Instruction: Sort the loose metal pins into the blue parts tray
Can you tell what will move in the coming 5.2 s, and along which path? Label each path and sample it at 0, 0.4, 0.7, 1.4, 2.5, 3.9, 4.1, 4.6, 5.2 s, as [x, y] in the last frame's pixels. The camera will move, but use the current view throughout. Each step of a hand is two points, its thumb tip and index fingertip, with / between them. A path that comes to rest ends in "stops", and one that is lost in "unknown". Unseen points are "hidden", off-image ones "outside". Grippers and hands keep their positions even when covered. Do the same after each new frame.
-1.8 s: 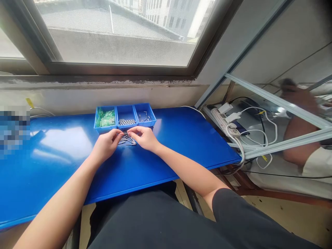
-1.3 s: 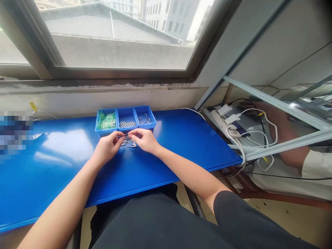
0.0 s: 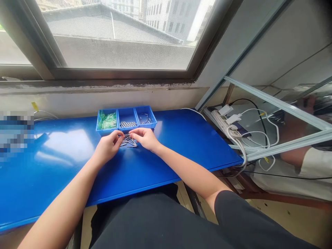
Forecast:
left hand: [124, 138]/[123, 138] [124, 138]/[123, 137] [124, 138]/[123, 137] [123, 137]/[122, 138] [126, 138]/[125, 137] [126, 138]/[123, 145] [126, 139]/[123, 144] [128, 141]/[127, 140] [126, 139]/[126, 141]
right hand: [129, 135]/[129, 134] [130, 135]/[130, 133] [129, 135]/[129, 134] [130, 136]/[129, 134] [129, 136]/[128, 136] [126, 141]/[124, 141] stops

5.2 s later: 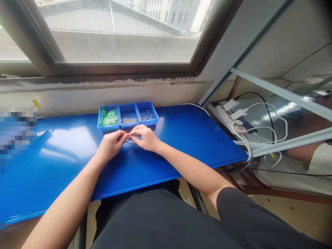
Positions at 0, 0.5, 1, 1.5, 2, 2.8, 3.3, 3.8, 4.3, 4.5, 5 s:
small silver metal pin: [129, 135] [130, 134] [138, 126] hidden hidden hidden hidden hidden hidden hidden hidden
right hand: [130, 137]/[128, 138] [130, 134]/[129, 134] [135, 123]/[136, 127] [147, 117]/[145, 117] [148, 117]/[145, 117] [135, 136]/[130, 135] [138, 135]/[132, 134] [135, 133]/[132, 131] [133, 131]/[132, 129] [132, 131]/[132, 130] [130, 137]/[129, 134]

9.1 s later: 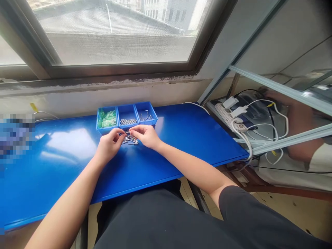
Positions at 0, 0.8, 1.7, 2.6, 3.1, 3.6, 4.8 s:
right hand: [129, 133]/[129, 131] [129, 133]/[128, 132] [128, 135]/[127, 133] [128, 134]/[128, 135] [127, 134]/[128, 140] [127, 136]/[128, 134] [129, 133]/[129, 135]

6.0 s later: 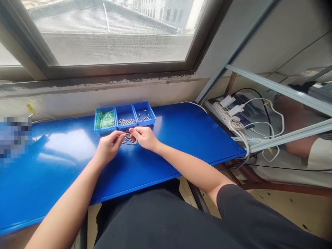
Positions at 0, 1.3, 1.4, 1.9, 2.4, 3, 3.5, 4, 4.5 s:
right hand: [129, 130]/[131, 139] [126, 136]/[126, 135] [126, 137]/[126, 136] [127, 133]/[129, 140] [127, 136]/[125, 136] [127, 136]/[126, 135] [128, 134]/[129, 132] stops

